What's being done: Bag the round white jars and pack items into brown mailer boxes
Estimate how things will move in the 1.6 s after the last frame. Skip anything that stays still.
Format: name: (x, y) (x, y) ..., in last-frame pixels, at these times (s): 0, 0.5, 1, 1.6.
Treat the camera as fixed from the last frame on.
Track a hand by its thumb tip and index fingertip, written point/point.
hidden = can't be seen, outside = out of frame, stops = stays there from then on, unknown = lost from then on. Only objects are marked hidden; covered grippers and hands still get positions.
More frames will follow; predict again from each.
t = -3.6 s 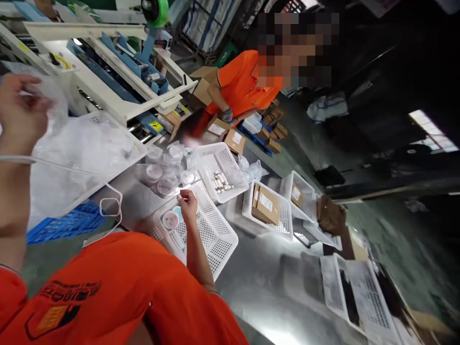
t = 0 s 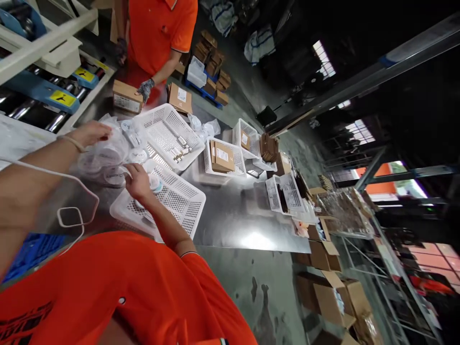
stack of round white jars: (109, 159) (88, 165) (88, 165) hidden
clear plastic bag: (103, 157) (86, 168) (86, 168) hidden
left hand: (117, 131)/(117, 131) (26, 143)/(24, 132) unknown
right hand: (122, 174)/(118, 167) (113, 164)/(106, 155) (113, 173)/(106, 156) (83, 167)/(106, 144)

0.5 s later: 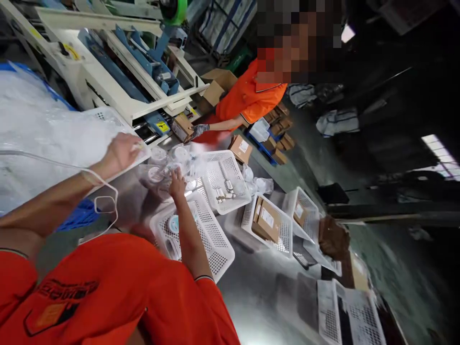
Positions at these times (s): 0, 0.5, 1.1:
right hand: (172, 181)/(170, 172) (168, 188)/(171, 174) (160, 179)/(179, 168)

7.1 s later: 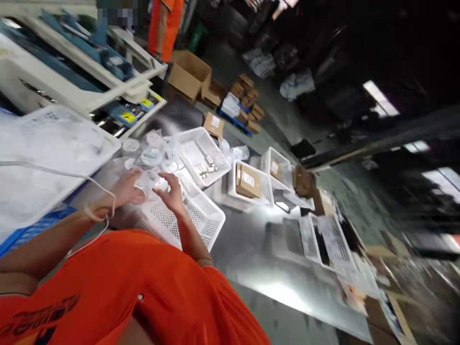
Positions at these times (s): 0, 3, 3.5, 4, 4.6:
white perforated plastic basket: (187, 211) (187, 211) (187, 211) (187, 211) (176, 207)
stack of round white jars: hidden (170, 190) (143, 180) (148, 182) (151, 177)
clear plastic bag: (138, 190) (146, 177) hidden hidden hidden
clear plastic bag: hidden hidden (123, 181) (139, 187) (149, 177)
right hand: (147, 193)/(153, 176) (168, 197)/(176, 191) (139, 191)/(151, 177) (147, 187)/(153, 171) (206, 236)/(213, 232)

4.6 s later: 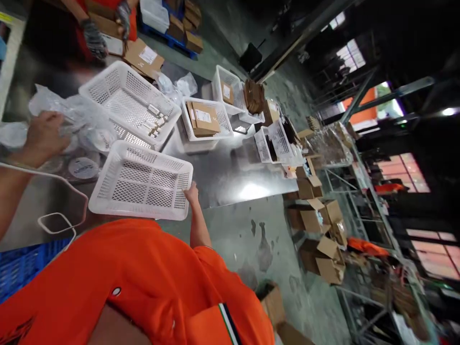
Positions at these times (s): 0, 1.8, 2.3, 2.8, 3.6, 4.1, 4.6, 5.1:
white perforated plastic basket: (142, 181) (233, 175) stops
brown mailer box: (203, 118) (218, 103) (166, 141) (109, 184) (132, 176) (126, 174) (101, 191) (97, 193)
right hand: (183, 191)/(189, 183) (218, 126)/(218, 120) (162, 172)/(161, 167) (138, 178)/(128, 172) (131, 191)/(131, 194) (125, 192)/(133, 171) (128, 184)/(128, 188) (95, 146)/(98, 151)

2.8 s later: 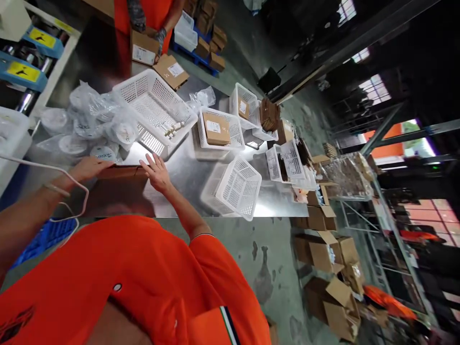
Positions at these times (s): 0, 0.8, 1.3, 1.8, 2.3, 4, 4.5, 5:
brown mailer box: (121, 173) (143, 170) (138, 167) (112, 179) (108, 180) (132, 171) (133, 170) (139, 171)
left hand: (112, 158)/(109, 165) (132, 176)/(133, 176) (139, 168)/(122, 151) (110, 188)/(109, 165) (108, 191)/(116, 168) (138, 182)/(136, 179) (141, 180)/(139, 176) (144, 183)/(147, 179)
right hand: (148, 172)/(140, 166) (139, 184)/(139, 187) (134, 184)/(144, 166) (138, 177)/(137, 181) (116, 137)/(118, 142) unknown

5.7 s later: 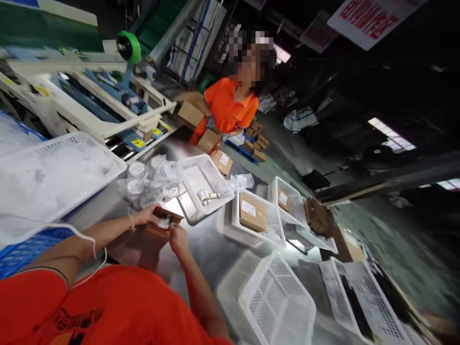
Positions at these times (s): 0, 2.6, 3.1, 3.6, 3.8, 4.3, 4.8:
brown mailer box: (165, 220) (133, 180) (144, 162) (152, 148) (159, 146) (158, 142) (150, 124)

